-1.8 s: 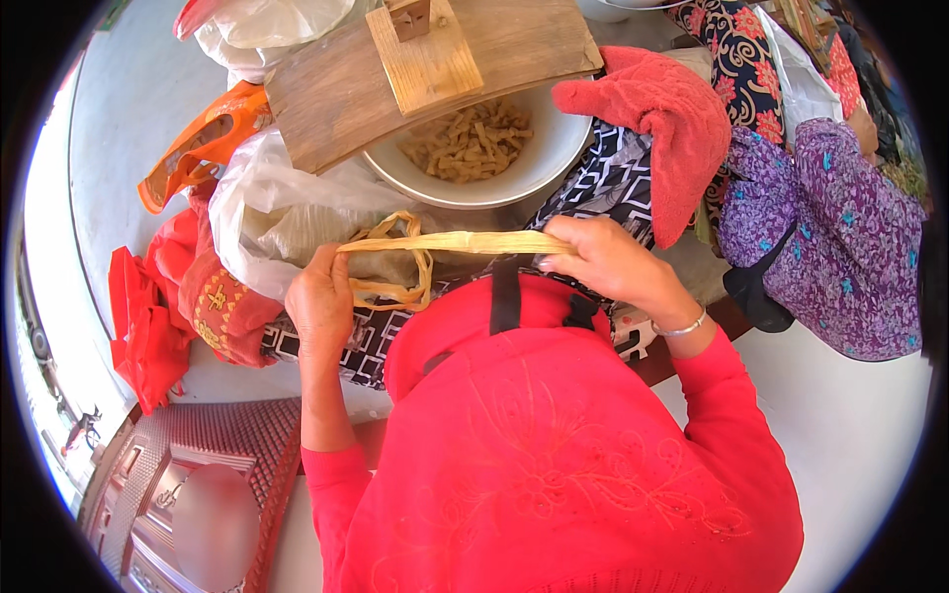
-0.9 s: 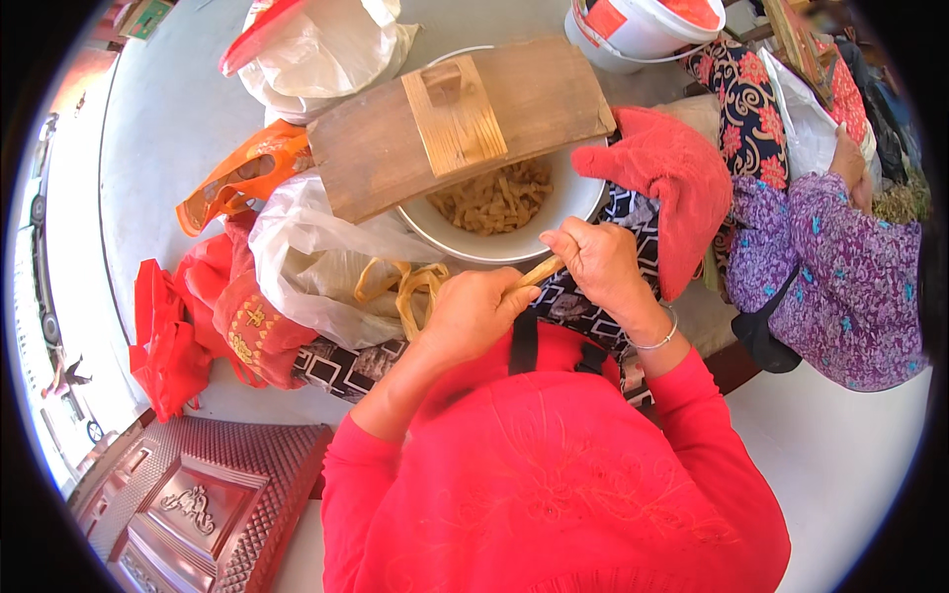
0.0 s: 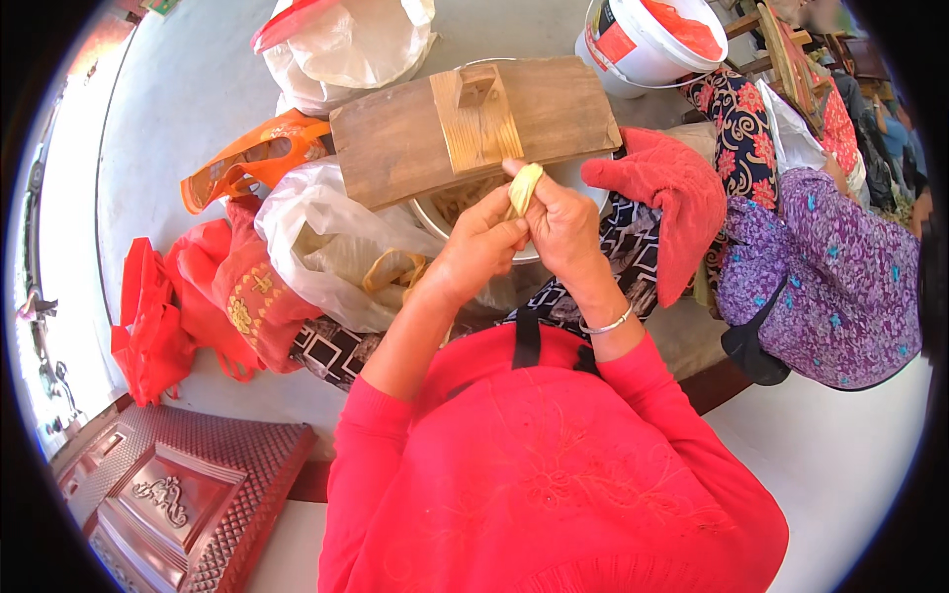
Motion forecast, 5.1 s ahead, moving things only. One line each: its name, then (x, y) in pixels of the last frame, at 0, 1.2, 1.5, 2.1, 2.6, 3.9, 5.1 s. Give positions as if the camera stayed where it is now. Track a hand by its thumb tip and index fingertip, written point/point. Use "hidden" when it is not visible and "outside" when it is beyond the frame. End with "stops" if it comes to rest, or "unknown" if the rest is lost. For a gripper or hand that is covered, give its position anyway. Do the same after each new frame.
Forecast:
long yellow tofu-skin strip: (522, 190) (519, 201) (514, 223) (505, 176) (478, 142) (510, 203) (499, 240)
left hand: (524, 217)/(533, 209) (512, 197)/(513, 204) (499, 248)/(508, 258) (485, 187)/(489, 191) (445, 135)/(443, 137) (500, 217)/(501, 216) (483, 246)/(476, 243)
right hand: (517, 192)/(508, 170) (524, 214)/(518, 205) (534, 188)/(528, 180) (526, 169)/(517, 167) (505, 139)/(503, 137) (515, 202)/(526, 202) (512, 217)/(501, 204)

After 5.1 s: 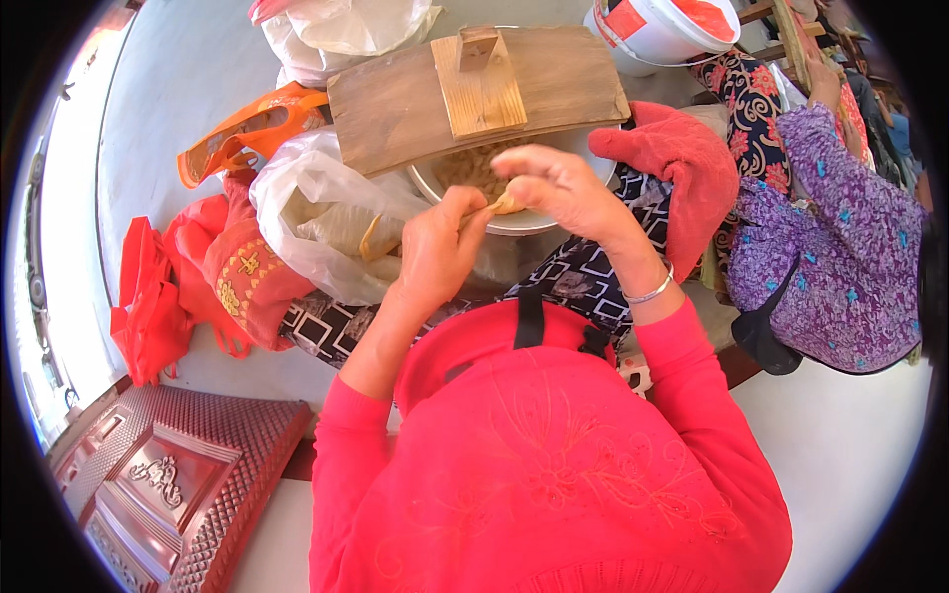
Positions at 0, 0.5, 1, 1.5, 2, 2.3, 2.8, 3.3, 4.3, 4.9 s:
long yellow tofu-skin strip: (501, 205) (486, 114) (481, 127) (504, 241) (514, 181) (515, 199) (510, 200) (505, 211) (510, 178) (515, 183)
left hand: (484, 211)/(477, 208) (460, 118)/(464, 116) (459, 127)/(454, 133) (492, 170)/(501, 192) (509, 198)/(514, 183) (506, 205)/(511, 181) (509, 226)/(513, 222) (481, 205)/(493, 167) (497, 187)/(500, 164) (503, 189)/(506, 151)
right hand: (515, 180)/(504, 168) (516, 99)/(513, 100) (510, 116)/(513, 109) (498, 239)/(496, 257) (513, 179)/(515, 178) (508, 194)/(490, 205) (506, 203)/(507, 192) (510, 213)/(500, 211) (519, 182)/(522, 182) (518, 182)/(502, 186)

